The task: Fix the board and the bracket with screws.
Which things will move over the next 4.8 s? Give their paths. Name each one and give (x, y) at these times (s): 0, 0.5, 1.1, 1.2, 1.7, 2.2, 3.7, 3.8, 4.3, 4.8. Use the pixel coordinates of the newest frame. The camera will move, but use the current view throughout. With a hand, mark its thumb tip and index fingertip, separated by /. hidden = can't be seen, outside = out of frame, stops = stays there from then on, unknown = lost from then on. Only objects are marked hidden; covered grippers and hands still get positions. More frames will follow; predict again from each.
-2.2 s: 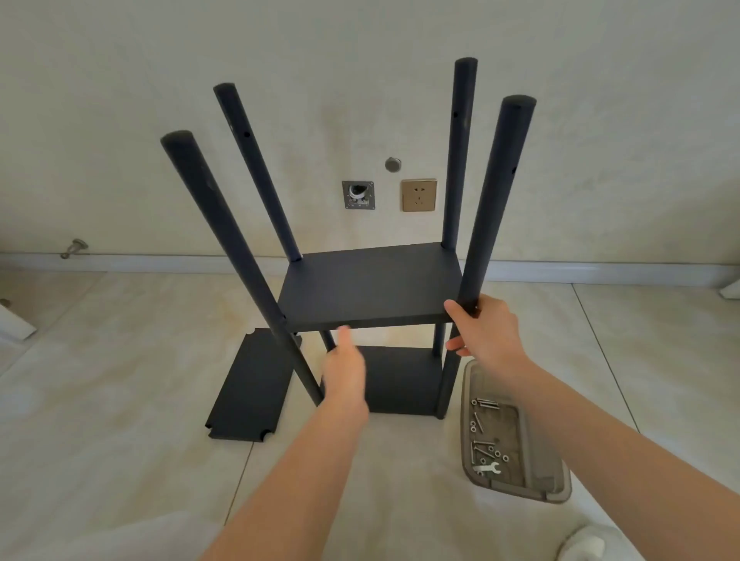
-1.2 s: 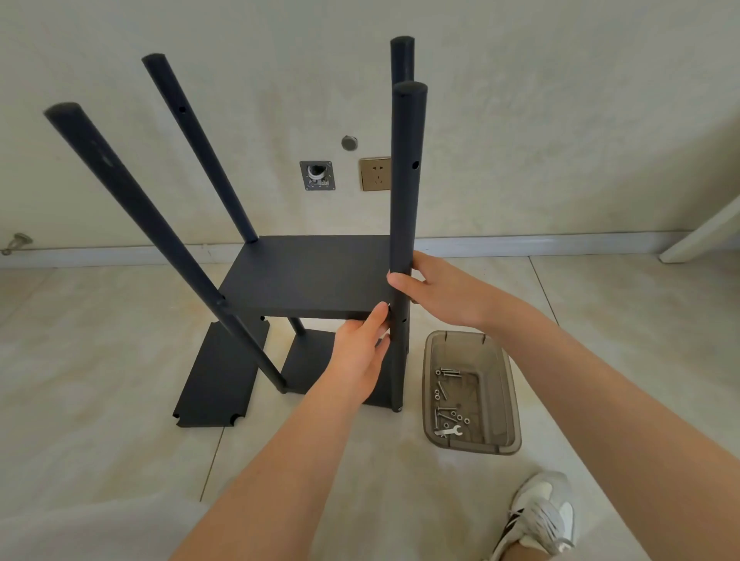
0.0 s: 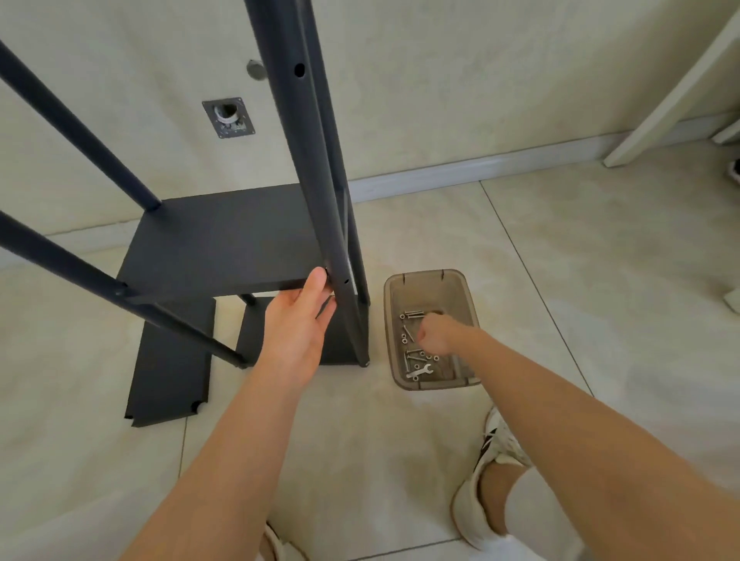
black shelf rack with four poles: (231, 245) (246, 245) (253, 244) (251, 245) (250, 247) (241, 256) (237, 274) stops
silver screw: hidden hidden hidden hidden hidden (413, 297) (351, 355) stops
left hand: (321, 271)/(330, 274) (315, 274)/(325, 275) (314, 276)/(320, 273) (316, 279)/(318, 276) (312, 285)/(317, 283) (321, 299)/(330, 296) (320, 316)/(336, 324) stops
right hand: (426, 340)/(425, 347) (420, 361)/(420, 360) (422, 374)/(419, 371) (425, 378)/(423, 377) (432, 371)/(427, 368) (418, 298)/(406, 291) (354, 366)/(351, 350) (350, 366)/(349, 349) (346, 360)/(346, 352) (340, 356)/(342, 348)

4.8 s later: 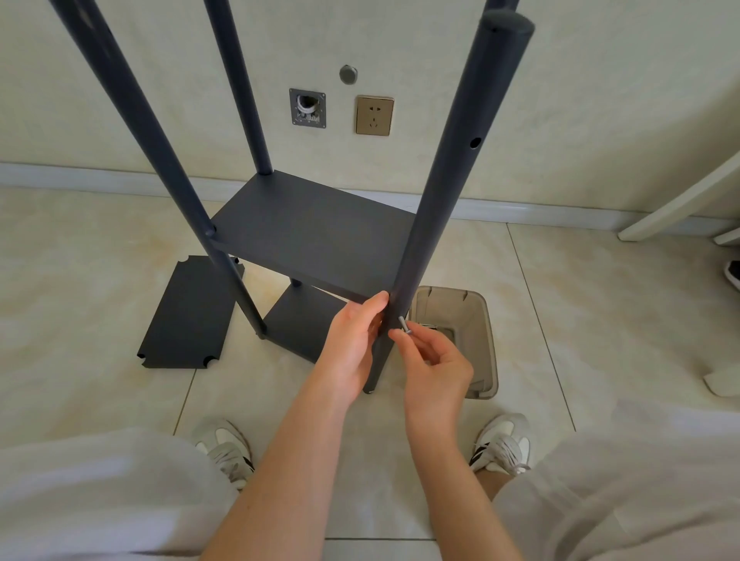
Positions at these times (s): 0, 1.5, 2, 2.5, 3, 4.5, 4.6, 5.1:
black shelf rack with four poles: (318, 237) (316, 236) (316, 237) (331, 232) (337, 232) (357, 238) (357, 237) (364, 236)
left hand: (382, 293)/(391, 302) (381, 293)/(382, 301) (379, 294)/(386, 305) (400, 312)/(379, 290) (407, 314)/(402, 282) (405, 315)/(398, 274) (402, 316)/(396, 272) (407, 316)/(407, 270)
right hand: (394, 330)/(402, 321) (401, 323)/(400, 319) (398, 315)/(425, 273) (397, 319)/(404, 269) (411, 294)/(412, 266) (435, 366)/(429, 367) (436, 367)/(429, 368) (427, 379)/(420, 379)

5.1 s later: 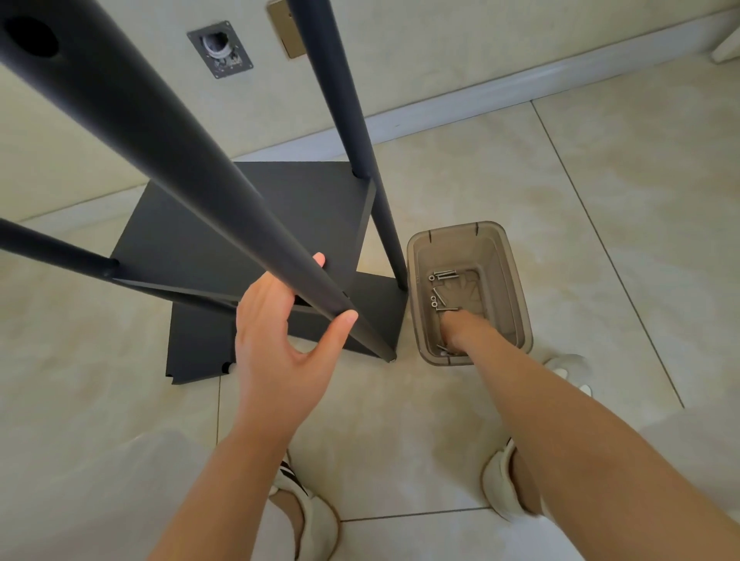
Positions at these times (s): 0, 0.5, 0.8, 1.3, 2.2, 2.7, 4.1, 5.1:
black shelf rack with four poles: (246, 234) (244, 234) (243, 233) (224, 233) (183, 232) (94, 218) (130, 335) (195, 325)
small silver nut: hidden hidden hidden (429, 281) hidden hidden (201, 288) (275, 273)
left hand: (352, 314)/(324, 259) (353, 316)/(329, 265) (354, 314)/(332, 263) (355, 310)/(335, 266) (309, 288)/(283, 241) (176, 219)/(145, 184) (114, 361)/(128, 343) (185, 358)/(201, 337)
right hand: (451, 336)/(446, 336) (443, 339)/(440, 339) (449, 331)/(445, 333) (432, 278)/(432, 276) (334, 279)/(326, 284) (241, 225)/(239, 226) (200, 296)/(200, 286) (276, 283)/(270, 270)

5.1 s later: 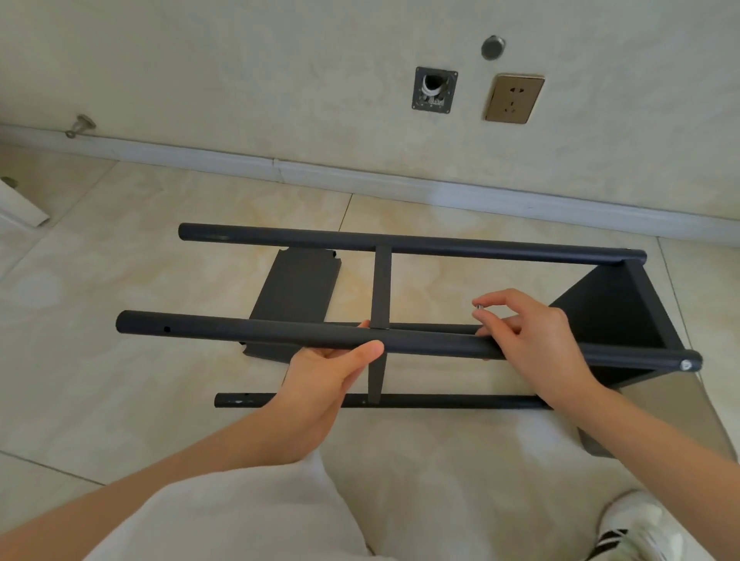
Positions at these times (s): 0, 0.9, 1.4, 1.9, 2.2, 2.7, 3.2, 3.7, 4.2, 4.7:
black shelf rack with four poles: (382, 322) (387, 325) (387, 325) (392, 317) (392, 319) (387, 326) (381, 337) (378, 350) stops
silver screw: hidden (378, 351) (380, 353) (384, 341) (383, 346) (377, 380) (370, 410) (367, 425) stops
small silver nut: (478, 307) (480, 311) (480, 310) (420, 240) (412, 246) (396, 257) (381, 268) (385, 299) hidden hidden
left hand: (379, 351)/(371, 333) (385, 362)/(364, 384) (392, 355)/(374, 310) (393, 342)/(370, 328) (394, 350)/(371, 334) (386, 384)/(361, 360) (378, 409)/(365, 359) (375, 420)/(390, 342) stops
right hand: (474, 316)/(472, 302) (480, 320)/(477, 302) (480, 320)/(481, 302) (425, 240)/(421, 239) (394, 230)/(394, 231) (383, 246)/(385, 248) (381, 266)/(381, 265) (390, 298)/(383, 291) (384, 398)/(378, 396) (371, 390)/(368, 391)

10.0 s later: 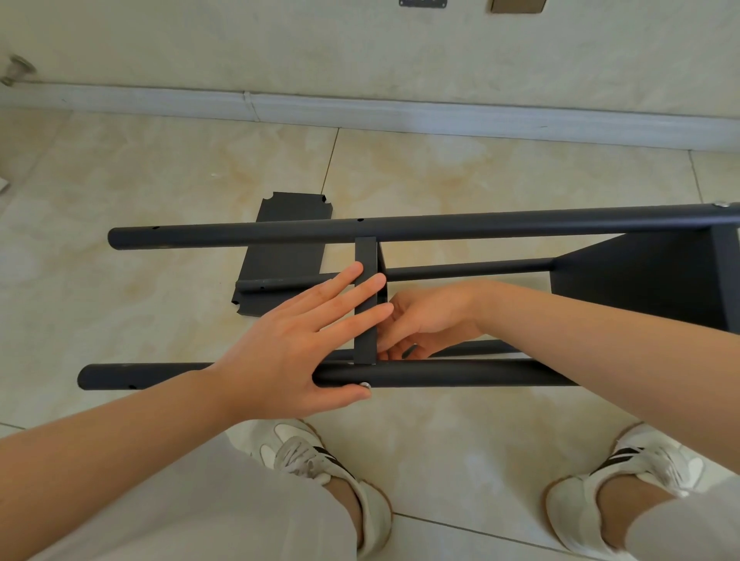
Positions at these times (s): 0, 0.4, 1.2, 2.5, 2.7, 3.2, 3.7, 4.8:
black shelf rack with four poles: (369, 301) (370, 301) (371, 304) (377, 313) (370, 299) (338, 277) (313, 232) (552, 165)
silver screw: (364, 385) (365, 385) (366, 383) (367, 362) (363, 340) (329, 288) (323, 221) (401, 284)
left hand: (372, 381)/(386, 297) (372, 381)/(387, 299) (369, 380)/(392, 296) (296, 341)/(267, 327) (287, 318)/(255, 302) (243, 259)/(219, 242) (220, 115)/(161, 56) (482, 121)/outside
right hand: (368, 349)/(361, 361) (365, 348)/(366, 356) (411, 376)/(387, 363) (438, 359)/(388, 350) (433, 338)/(379, 320) (406, 294)/(347, 270) (439, 188)/(429, 192) (702, 166)/(692, 90)

